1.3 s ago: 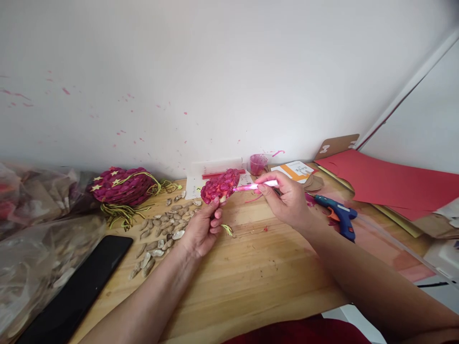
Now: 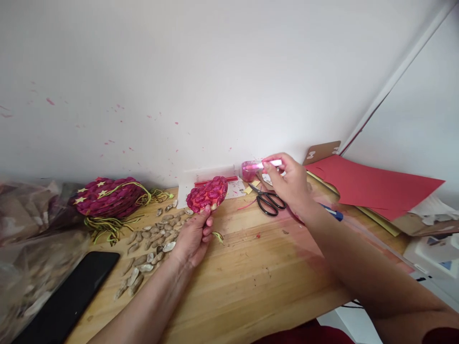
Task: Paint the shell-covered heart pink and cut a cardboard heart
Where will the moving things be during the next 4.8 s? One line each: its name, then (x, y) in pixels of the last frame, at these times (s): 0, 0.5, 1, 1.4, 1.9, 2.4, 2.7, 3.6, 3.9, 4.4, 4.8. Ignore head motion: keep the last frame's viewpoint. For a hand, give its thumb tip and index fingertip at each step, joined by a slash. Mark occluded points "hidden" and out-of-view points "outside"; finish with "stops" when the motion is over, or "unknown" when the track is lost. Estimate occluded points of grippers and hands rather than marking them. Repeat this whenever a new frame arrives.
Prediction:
white and pink paintbrush: (263, 164) (254, 160) (255, 161) (250, 170) (246, 187) (247, 186) (247, 186) (249, 185) (248, 187) stops
right hand: (263, 162)/(262, 162) (250, 163)/(253, 162) (251, 160)/(255, 162) (254, 162)/(253, 165) (249, 185)/(247, 184) (250, 185)/(248, 183) (250, 184)/(249, 182) (251, 183)/(250, 181) (250, 185)/(249, 183) stops

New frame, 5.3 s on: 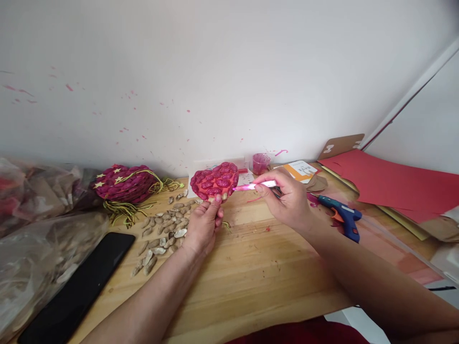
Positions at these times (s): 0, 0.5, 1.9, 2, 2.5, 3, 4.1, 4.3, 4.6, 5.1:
left hand: (226, 194)/(219, 210) (226, 194)/(219, 209) (225, 194)/(218, 210) (226, 194)/(219, 210) (225, 195)/(219, 208) (221, 193)/(224, 199) (224, 194)/(221, 203) (224, 195)/(219, 206) (226, 195)/(221, 209) (228, 196)/(229, 213)

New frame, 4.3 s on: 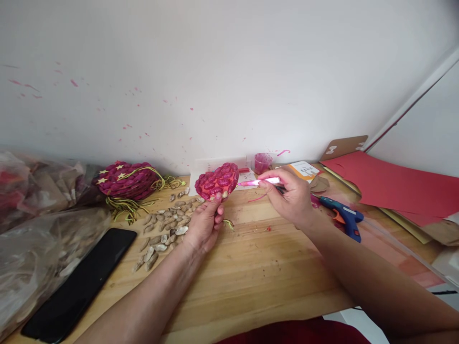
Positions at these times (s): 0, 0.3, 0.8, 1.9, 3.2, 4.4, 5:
pink shell-covered heart: (217, 181) (217, 179) (216, 175) (235, 181) (227, 179) (232, 181) (233, 181)
white and pink paintbrush: (258, 182) (261, 180) (261, 180) (256, 193) (256, 193) (257, 193) (258, 196)
left hand: (226, 193)/(221, 204) (228, 194)/(223, 208) (230, 195)/(231, 212) (231, 196)/(230, 205) (234, 200)/(233, 207) stops
right hand: (262, 182)/(260, 179) (263, 181)/(261, 177) (264, 179)/(262, 176) (261, 190)/(259, 189) (260, 192)/(257, 193) (260, 192)/(257, 191) (258, 197)/(257, 196)

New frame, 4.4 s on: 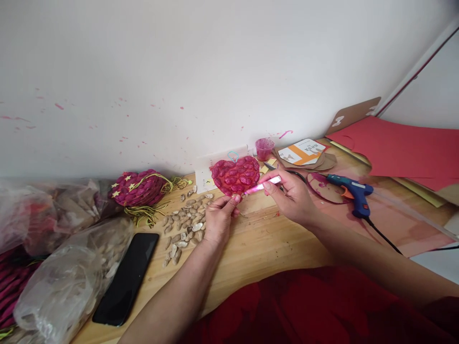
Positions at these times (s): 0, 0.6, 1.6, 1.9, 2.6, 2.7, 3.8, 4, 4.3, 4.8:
white and pink paintbrush: (262, 185) (263, 189) (259, 198) (258, 199) (274, 129) (273, 129) (270, 163) (257, 184) (255, 190) (258, 186)
right hand: (264, 184)/(261, 183) (263, 190)/(262, 189) (260, 200)/(258, 204) (259, 200)/(258, 204) (273, 129)/(273, 129) (270, 133)/(270, 133) (272, 158)/(271, 157) (260, 183)/(258, 183) (257, 189)/(256, 190) (260, 186)/(258, 187)

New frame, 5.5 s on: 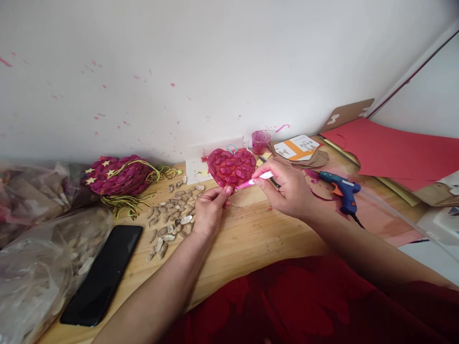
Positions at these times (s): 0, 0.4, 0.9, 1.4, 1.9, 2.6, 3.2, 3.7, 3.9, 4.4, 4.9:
white and pink paintbrush: (254, 181) (253, 181) (252, 185) (247, 191) (246, 195) (246, 195) (244, 194) (248, 190) (246, 192) stops
left hand: (233, 187)/(231, 191) (233, 186)/(231, 190) (233, 186)/(230, 191) (232, 186)/(229, 191) (232, 185)/(229, 195) (229, 183)/(225, 191) (224, 182)/(223, 187) stops
right hand: (256, 179)/(255, 180) (256, 180)/(255, 181) (253, 185)/(253, 187) (249, 192)/(248, 195) (248, 197)/(246, 201) (250, 198)/(247, 200) (248, 197)/(245, 199) (252, 193)/(249, 193) (251, 194)/(248, 196) stops

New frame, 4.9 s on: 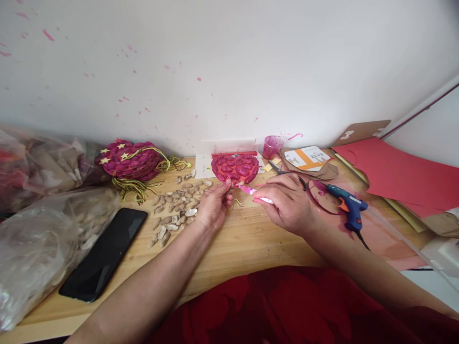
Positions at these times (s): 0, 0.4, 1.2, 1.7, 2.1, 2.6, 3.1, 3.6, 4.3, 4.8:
pink shell-covered heart: (235, 168) (235, 168) (237, 163) (238, 167) (237, 167) (234, 167) (242, 165) (236, 162) (241, 162) (243, 161)
white and pink paintbrush: (255, 194) (262, 190) (282, 179) (277, 181) (280, 180) (276, 183) (275, 180) (271, 187) (275, 182) (274, 182)
left hand: (232, 180)/(230, 186) (229, 180)/(228, 184) (231, 182)/(233, 186) (229, 185)/(233, 188) (228, 184)/(232, 187) (230, 184)/(233, 188) (243, 184)/(236, 190) (241, 182)/(234, 189) (242, 185)/(237, 191) (243, 185)/(238, 191)
right hand: (259, 196)/(255, 198) (265, 193)/(263, 192) (284, 181)/(283, 181) (280, 183)/(278, 181) (280, 182)/(279, 180) (277, 184)/(275, 183) (277, 182)/(274, 181) (274, 188)/(270, 187) (277, 183)/(272, 183) (278, 182)/(274, 183)

